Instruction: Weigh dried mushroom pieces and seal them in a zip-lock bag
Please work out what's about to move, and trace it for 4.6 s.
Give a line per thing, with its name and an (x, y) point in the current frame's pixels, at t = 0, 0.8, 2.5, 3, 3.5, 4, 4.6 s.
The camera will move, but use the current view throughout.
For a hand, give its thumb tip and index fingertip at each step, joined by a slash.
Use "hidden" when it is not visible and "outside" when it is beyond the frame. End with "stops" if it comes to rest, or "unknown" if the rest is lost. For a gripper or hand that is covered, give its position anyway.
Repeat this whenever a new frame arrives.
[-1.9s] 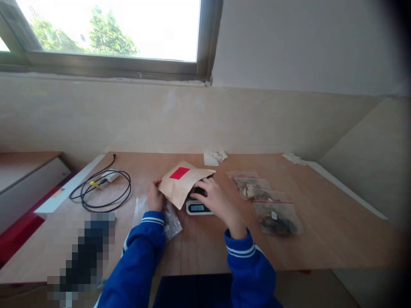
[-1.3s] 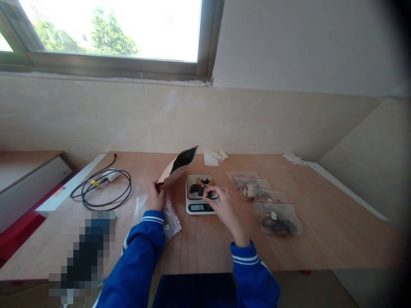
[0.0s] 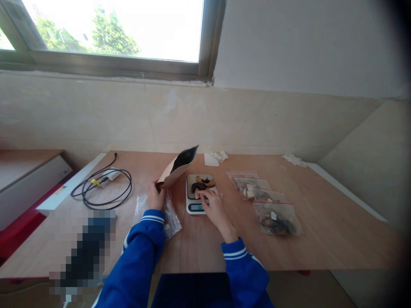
brown paper pouch with red label: (178, 169) (180, 170) (186, 187) (184, 185) (184, 184) (179, 172) (167, 160)
broad tan dried mushroom piece: hidden hidden hidden hidden (200, 197) (211, 190) (209, 192)
right hand: (203, 196)/(197, 195) (195, 183)/(190, 168) unknown

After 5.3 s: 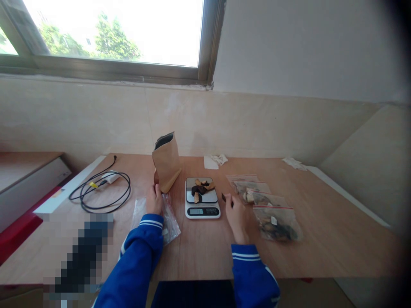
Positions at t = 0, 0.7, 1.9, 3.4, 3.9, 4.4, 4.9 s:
right hand: (228, 197)/(223, 196) (215, 196)/(213, 194) (230, 203)/(226, 199) (203, 177)/(202, 178) (205, 170)/(205, 169) unknown

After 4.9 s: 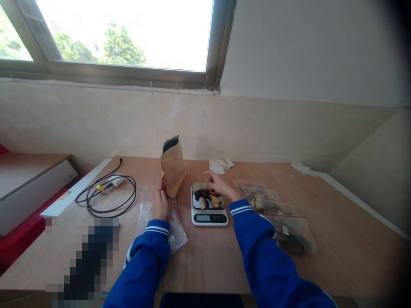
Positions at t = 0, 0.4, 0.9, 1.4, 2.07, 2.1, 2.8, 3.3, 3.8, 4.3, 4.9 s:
clear zip-lock bag: (173, 228) (173, 228) (173, 228) (173, 228) (173, 228) (173, 228) (169, 229) (167, 222) (190, 215) (195, 215) (187, 213)
right hand: (208, 183)/(204, 176) (205, 181)/(202, 177) (238, 195)/(232, 195) (232, 198)/(228, 197) (231, 196)/(229, 195) (231, 196)/(229, 194) (233, 196)/(229, 195) (236, 203)/(232, 199) (198, 216)/(192, 219) (200, 216)/(199, 221) (208, 209)/(208, 218)

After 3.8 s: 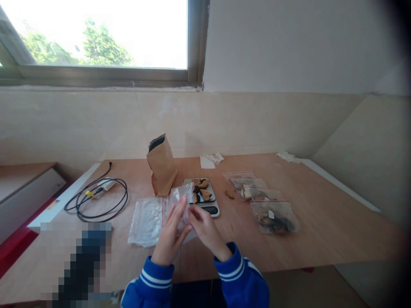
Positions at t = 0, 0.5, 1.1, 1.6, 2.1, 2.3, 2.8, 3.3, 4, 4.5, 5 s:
clear zip-lock bag: (180, 210) (185, 210) (177, 209) (172, 201) (172, 203) stops
broad tan dried mushroom piece: (205, 195) (205, 195) (205, 195) (205, 196) (206, 196) (206, 197) (183, 193) hidden hidden hidden hidden
large dark dried mushroom piece: (191, 190) (191, 190) (191, 190) (191, 190) (191, 190) (191, 190) (191, 190) (191, 190) (190, 190) (192, 196) (176, 198)
left hand: (191, 225)/(186, 200) (185, 221)/(188, 202) (162, 207)/(164, 198) (160, 196)/(159, 191) (159, 202)/(159, 197) (158, 203)/(157, 192) (162, 204)/(161, 194) (159, 205)/(158, 195) (163, 206)/(163, 196) stops
right hand: (187, 211)/(183, 214) (189, 211)/(189, 216) (197, 203)/(198, 212) (209, 197)/(203, 190) (211, 201)/(207, 197) (210, 199)/(206, 198) (191, 190)/(189, 185) (196, 205)/(191, 199) (197, 188)/(192, 182) (194, 196)/(191, 192) (185, 193)/(181, 189)

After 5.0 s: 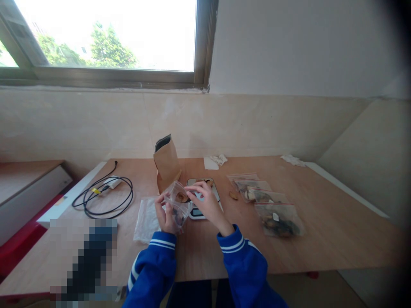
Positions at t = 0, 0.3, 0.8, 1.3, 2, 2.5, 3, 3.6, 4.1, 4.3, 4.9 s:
clear zip-lock bag: (177, 204) (175, 205) (176, 206) (176, 206) (176, 206) (176, 208) (176, 208) (176, 208) (177, 209) (181, 209) (200, 211)
tan and black dried mushroom piece: (200, 183) (200, 183) (200, 184) (202, 185) (205, 188) (182, 196) hidden hidden hidden hidden hidden
curled dark brown dried mushroom piece: (209, 183) (209, 183) (209, 183) (209, 183) (209, 183) (209, 183) (205, 183) (181, 193) hidden hidden hidden
left hand: (169, 203)/(167, 195) (168, 204)/(167, 195) (168, 202)/(167, 194) (168, 202)/(167, 194) (169, 202)/(168, 195) (168, 202)/(167, 194) (168, 202)/(167, 195) (168, 202)/(167, 194) (169, 206)/(166, 197) (176, 206)/(170, 198) (186, 204)/(187, 204)
right hand: (190, 192)/(186, 189) (184, 200)/(182, 196) (201, 189)/(197, 185) (200, 184)/(197, 184) (205, 191)/(201, 186) (186, 192)/(186, 184) (207, 187)/(202, 179) (189, 190)/(189, 189) (190, 211)/(195, 198) (189, 211)/(195, 194) (220, 199)/(212, 196)

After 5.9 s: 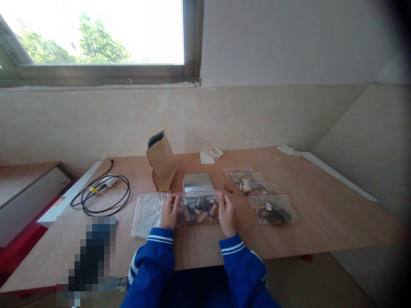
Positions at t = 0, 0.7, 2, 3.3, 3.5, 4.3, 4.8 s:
left hand: (180, 197)/(181, 199) (180, 198)/(180, 200) (181, 199)/(180, 200) (184, 201)/(184, 201) (184, 201)/(183, 202) (186, 203)/(186, 201) (187, 204)/(187, 203)
right hand: (221, 195)/(215, 194) (222, 195)/(218, 195) (217, 197)/(217, 196) (212, 198)/(210, 196) (212, 199)/(211, 197) (214, 199)/(214, 194) (210, 200)/(209, 199)

